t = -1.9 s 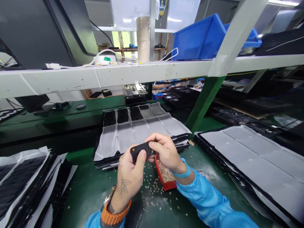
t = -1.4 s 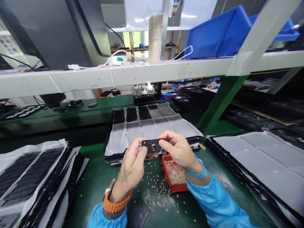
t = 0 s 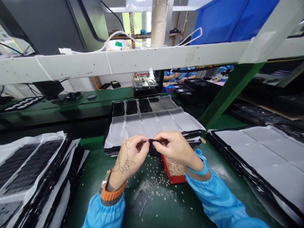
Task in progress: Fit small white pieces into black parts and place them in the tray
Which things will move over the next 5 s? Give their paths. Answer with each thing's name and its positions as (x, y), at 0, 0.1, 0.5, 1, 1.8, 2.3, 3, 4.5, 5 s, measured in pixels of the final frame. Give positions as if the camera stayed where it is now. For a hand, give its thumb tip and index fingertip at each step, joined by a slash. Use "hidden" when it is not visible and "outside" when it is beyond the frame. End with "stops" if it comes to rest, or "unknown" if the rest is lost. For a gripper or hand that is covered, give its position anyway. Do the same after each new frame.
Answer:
black plastic plate: (152, 146) (152, 147) (152, 148) (155, 137) (182, 178) (181, 174) (180, 174) (153, 101) (152, 102)
left hand: (147, 142)/(150, 144) (147, 144)/(150, 147) (147, 150)/(148, 154) (147, 141)/(146, 132) (179, 159)/(176, 174) (178, 156)/(178, 167) (179, 156)/(178, 167) (99, 124)/(95, 126) (101, 124)/(98, 124)
right hand: (154, 142)/(153, 146) (155, 143)/(152, 147) (155, 147)/(155, 153) (161, 131)/(160, 128) (188, 149)/(181, 162) (190, 143)/(181, 156) (185, 145)/(180, 160) (153, 103)/(153, 100) (152, 104)/(152, 101)

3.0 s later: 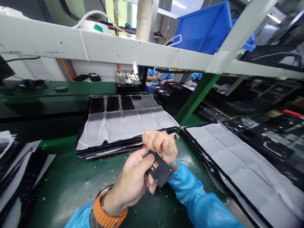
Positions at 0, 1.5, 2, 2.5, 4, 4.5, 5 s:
black plastic plate: (159, 169) (135, 99) stops
black plastic plate: hidden hidden hidden hidden (127, 145) (118, 148) (123, 150)
left hand: (158, 152)/(157, 163) (70, 121)/(65, 125) (74, 122)/(69, 121) (72, 106)/(67, 104) (131, 142)/(131, 145) unknown
right hand: (165, 141)/(159, 156) (136, 101)/(136, 98) (135, 102)/(134, 99) (136, 98)/(135, 97) (138, 141)/(134, 136) (133, 151)/(126, 148) (134, 154)/(129, 153)

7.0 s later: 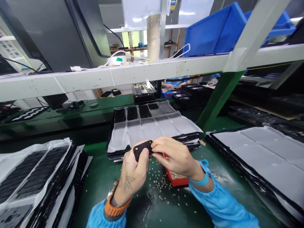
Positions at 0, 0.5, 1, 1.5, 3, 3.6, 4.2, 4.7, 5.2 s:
black plastic plate: (143, 149) (148, 149) (144, 153) (146, 153) (149, 150) (150, 150) stops
left hand: (145, 147)/(149, 143) (151, 148)/(156, 146) (149, 153)/(156, 147) (150, 156)/(158, 151) (152, 148)/(156, 164) (153, 149)/(157, 162) (155, 149)/(157, 155) (145, 143)/(150, 150) (147, 146)/(150, 159)
right hand: (155, 152)/(154, 155) (159, 154)/(153, 155) (152, 161)/(142, 158) (152, 162)/(142, 162) (164, 143)/(160, 138) (156, 145)/(155, 145) (157, 143)/(158, 146) stops

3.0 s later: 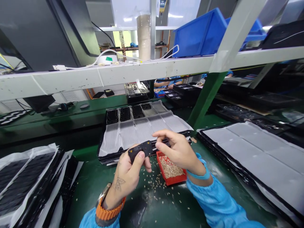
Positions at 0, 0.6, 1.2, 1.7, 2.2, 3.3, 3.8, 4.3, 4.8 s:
black plastic plate: (141, 151) (142, 152) (143, 152) (143, 151) (144, 152) (149, 153) (145, 152) (150, 157) (164, 183)
left hand: (144, 150)/(149, 165) (145, 150)/(149, 164) (146, 151)/(149, 156) (137, 145)/(142, 152) (139, 148)/(143, 160) (143, 154)/(143, 158) (142, 152)/(141, 154) (147, 148)/(147, 157) (162, 164)/(164, 171)
right hand: (156, 143)/(152, 138) (147, 146)/(147, 146) (148, 144)/(150, 147) (147, 144)/(149, 146) (148, 146)/(149, 148) (149, 152)/(146, 156) (148, 152)/(146, 152) (156, 145)/(156, 151) (174, 159)/(169, 169)

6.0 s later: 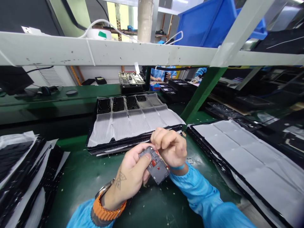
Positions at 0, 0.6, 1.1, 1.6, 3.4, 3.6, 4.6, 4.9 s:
black plastic plate: (155, 165) (159, 172) (148, 127) (142, 98) stops
black plastic plate: hidden hidden hidden hidden (129, 190) (126, 167) (143, 144) (133, 133)
left hand: (153, 150)/(155, 148) (161, 155)/(162, 159) (137, 144)/(131, 126) (90, 126)/(93, 123) (129, 194)/(126, 195) (127, 166)/(124, 173) (144, 144)/(139, 134) (132, 131)/(128, 132)
right hand: (180, 144)/(164, 152) (190, 167)/(165, 162) (150, 126)/(147, 124) (139, 98)/(141, 97) unknown

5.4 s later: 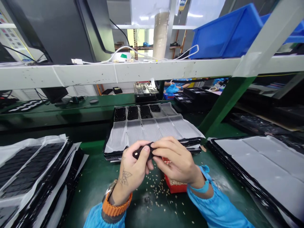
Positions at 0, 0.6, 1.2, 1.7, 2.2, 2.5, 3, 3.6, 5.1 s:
left hand: (150, 143)/(152, 145) (149, 149)/(153, 149) (150, 147)/(151, 148) (148, 149)/(150, 152) (150, 151)/(152, 157) (150, 149)/(153, 154) (149, 154)/(153, 155) (149, 154)/(153, 157) (149, 150)/(151, 153)
right hand: (157, 153)/(152, 153) (155, 159)/(151, 158) (157, 157)/(155, 157) (154, 155)/(152, 153) (154, 156)/(155, 157) (153, 159)/(150, 163) (153, 161)/(146, 165) (152, 162)/(145, 165) (152, 157)/(153, 154)

